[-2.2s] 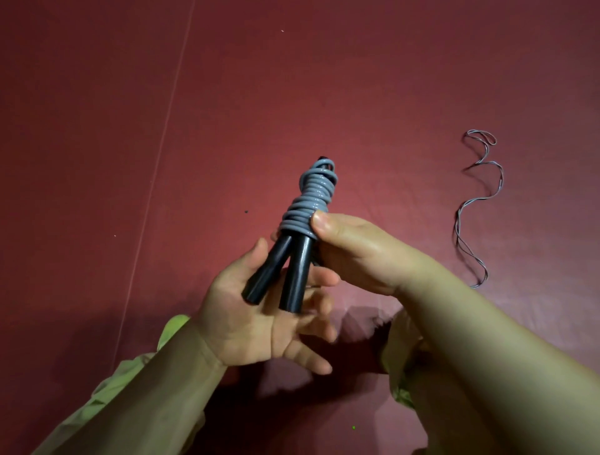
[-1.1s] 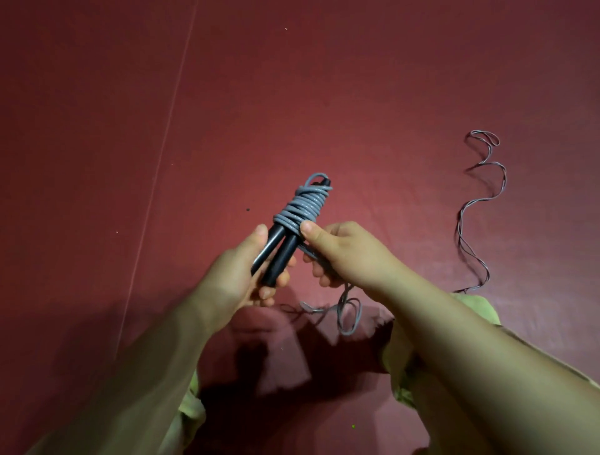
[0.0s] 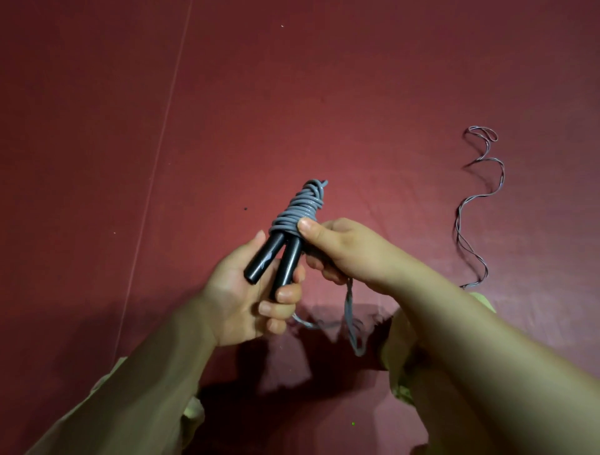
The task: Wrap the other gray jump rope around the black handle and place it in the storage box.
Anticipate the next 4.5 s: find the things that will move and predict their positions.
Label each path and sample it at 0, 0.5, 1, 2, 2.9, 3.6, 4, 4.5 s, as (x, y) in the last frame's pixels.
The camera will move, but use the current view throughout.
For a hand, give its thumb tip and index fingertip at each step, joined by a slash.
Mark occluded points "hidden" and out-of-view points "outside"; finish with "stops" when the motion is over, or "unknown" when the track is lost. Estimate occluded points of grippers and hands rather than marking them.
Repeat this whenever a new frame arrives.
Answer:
gray jump rope with black handles: (291, 230) (287, 230) (308, 236) (299, 244) (289, 244) (290, 243) (302, 248) (302, 247)
left hand: (267, 225)/(300, 274) (274, 230)/(273, 272) (278, 235)/(342, 296) (294, 256)/(265, 283) (270, 233)/(295, 286) (280, 240)/(288, 277) (297, 262)/(315, 295) (282, 235)/(315, 287)
right hand: (293, 216)/(311, 257) (291, 221)/(293, 271) (304, 221)/(302, 239) (291, 229)/(310, 285) (294, 235)/(303, 269) (295, 223)/(303, 264) (301, 229)/(316, 247) (300, 226)/(312, 257)

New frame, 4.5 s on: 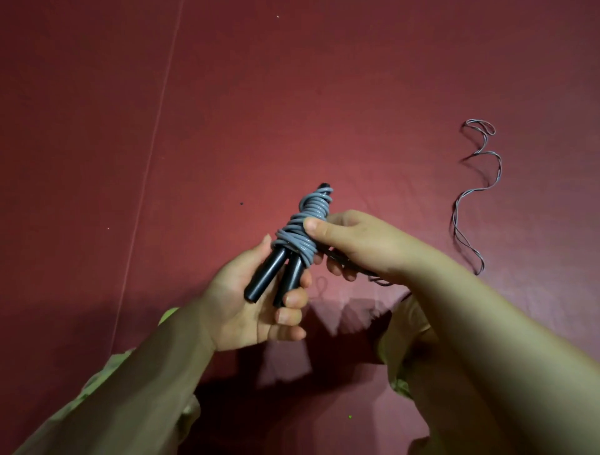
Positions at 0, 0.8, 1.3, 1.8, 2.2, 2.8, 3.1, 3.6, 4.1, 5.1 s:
gray jump rope with black handles: (296, 241) (290, 233) (293, 245) (290, 242) (289, 241) (299, 242) (301, 240) (296, 248) (296, 246) (301, 255)
left hand: (277, 229)/(310, 282) (284, 244)/(280, 246) (302, 273)/(303, 279) (266, 224)/(299, 282) (280, 225)/(295, 280) (264, 225)/(319, 298) (282, 227)/(321, 293) (288, 241)/(299, 292) (296, 248)/(301, 281) (316, 283)/(295, 283)
right hand: (295, 220)/(307, 251) (291, 229)/(316, 253) (291, 220)/(310, 240) (301, 208)/(314, 256) (297, 213)/(302, 263) (298, 215)/(317, 247) (297, 209)/(316, 246) (299, 215)/(318, 252) (292, 218)/(316, 251) (295, 214)/(321, 247)

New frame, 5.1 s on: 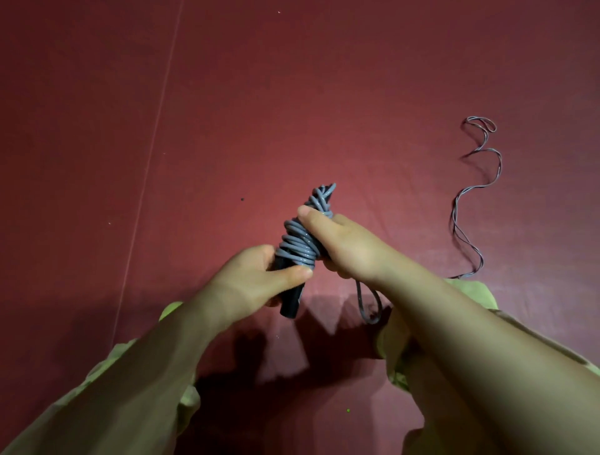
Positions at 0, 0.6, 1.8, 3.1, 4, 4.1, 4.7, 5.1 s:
gray jump rope with black handles: (300, 246) (306, 257) (282, 244) (288, 253) (250, 262) (249, 266) (235, 258) (239, 254)
left hand: (314, 274)/(294, 275) (281, 224)/(320, 300) (268, 224)/(299, 267) (300, 242)/(303, 226) (271, 239)/(267, 234) (258, 228)/(260, 240) (254, 244)/(236, 248) (261, 246)/(248, 248)
right hand: (294, 206)/(319, 238) (302, 235)/(320, 257) (326, 227)/(345, 233) (319, 205)/(322, 208) (279, 207)/(293, 220) (268, 214)/(284, 228) (257, 224)/(266, 235) (258, 217)/(249, 236)

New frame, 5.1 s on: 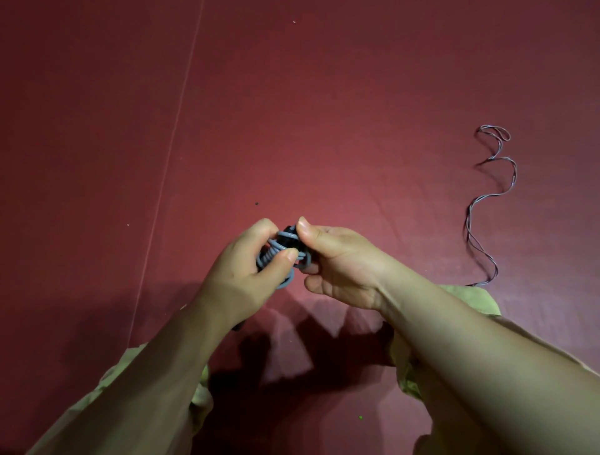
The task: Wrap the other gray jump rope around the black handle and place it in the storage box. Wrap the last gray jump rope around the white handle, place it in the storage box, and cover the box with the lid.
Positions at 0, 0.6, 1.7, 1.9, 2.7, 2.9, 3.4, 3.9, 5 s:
gray jump rope with black handles: (277, 258) (291, 280) outside outside outside outside outside outside hidden
gray jump rope with white handles: (473, 201) (473, 201) (473, 201) (473, 201) (473, 201) (473, 201) (473, 201) (473, 201) (492, 303)
left hand: (292, 250)/(277, 252) (309, 257)/(296, 255) outside outside outside outside outside/(571, 450) (562, 380)/(515, 373) (596, 327)/(558, 338)
right hand: (291, 223)/(278, 241) (308, 232)/(294, 244) outside outside outside outside outside (508, 349)/(511, 346) (552, 335)/(542, 349)

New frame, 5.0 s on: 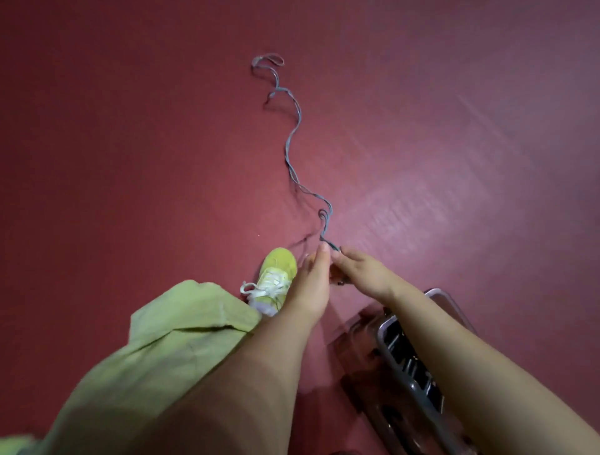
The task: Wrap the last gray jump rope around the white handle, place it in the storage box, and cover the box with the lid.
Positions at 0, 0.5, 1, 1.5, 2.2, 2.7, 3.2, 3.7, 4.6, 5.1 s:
gray jump rope with white handles: (324, 230) (166, 219) (33, 362) outside outside outside outside outside (31, 425) outside

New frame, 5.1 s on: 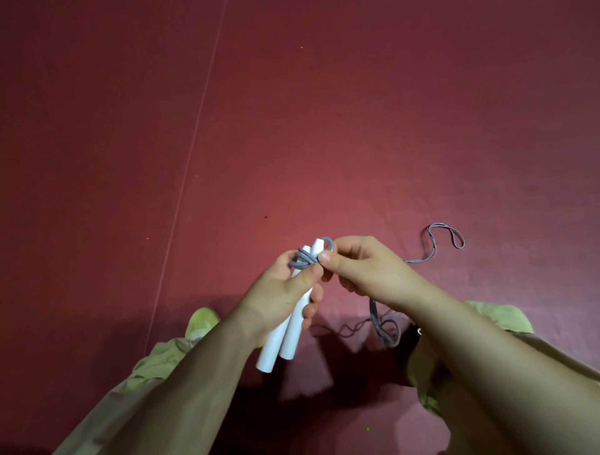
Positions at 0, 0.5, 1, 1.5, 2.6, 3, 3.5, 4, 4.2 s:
gray jump rope with white handles: (304, 270) (324, 257) (314, 267) (317, 268) (321, 265) (352, 233) (344, 241) (335, 245) (336, 245)
left hand: (330, 258)/(322, 259) (335, 267)/(346, 288) (320, 281)/(295, 288) (333, 293)/(331, 290) (315, 269)/(300, 280) (308, 236)/(367, 292) (325, 243)/(349, 287) (328, 253)/(313, 271) (342, 260)/(324, 276)
right hand: (314, 251)/(325, 273) (340, 230)/(356, 251) (326, 237)/(334, 278) (321, 241)/(324, 267) (323, 236)/(324, 280) (357, 205)/(354, 239) (350, 212)/(359, 250) (342, 219)/(341, 255) (340, 218)/(350, 249)

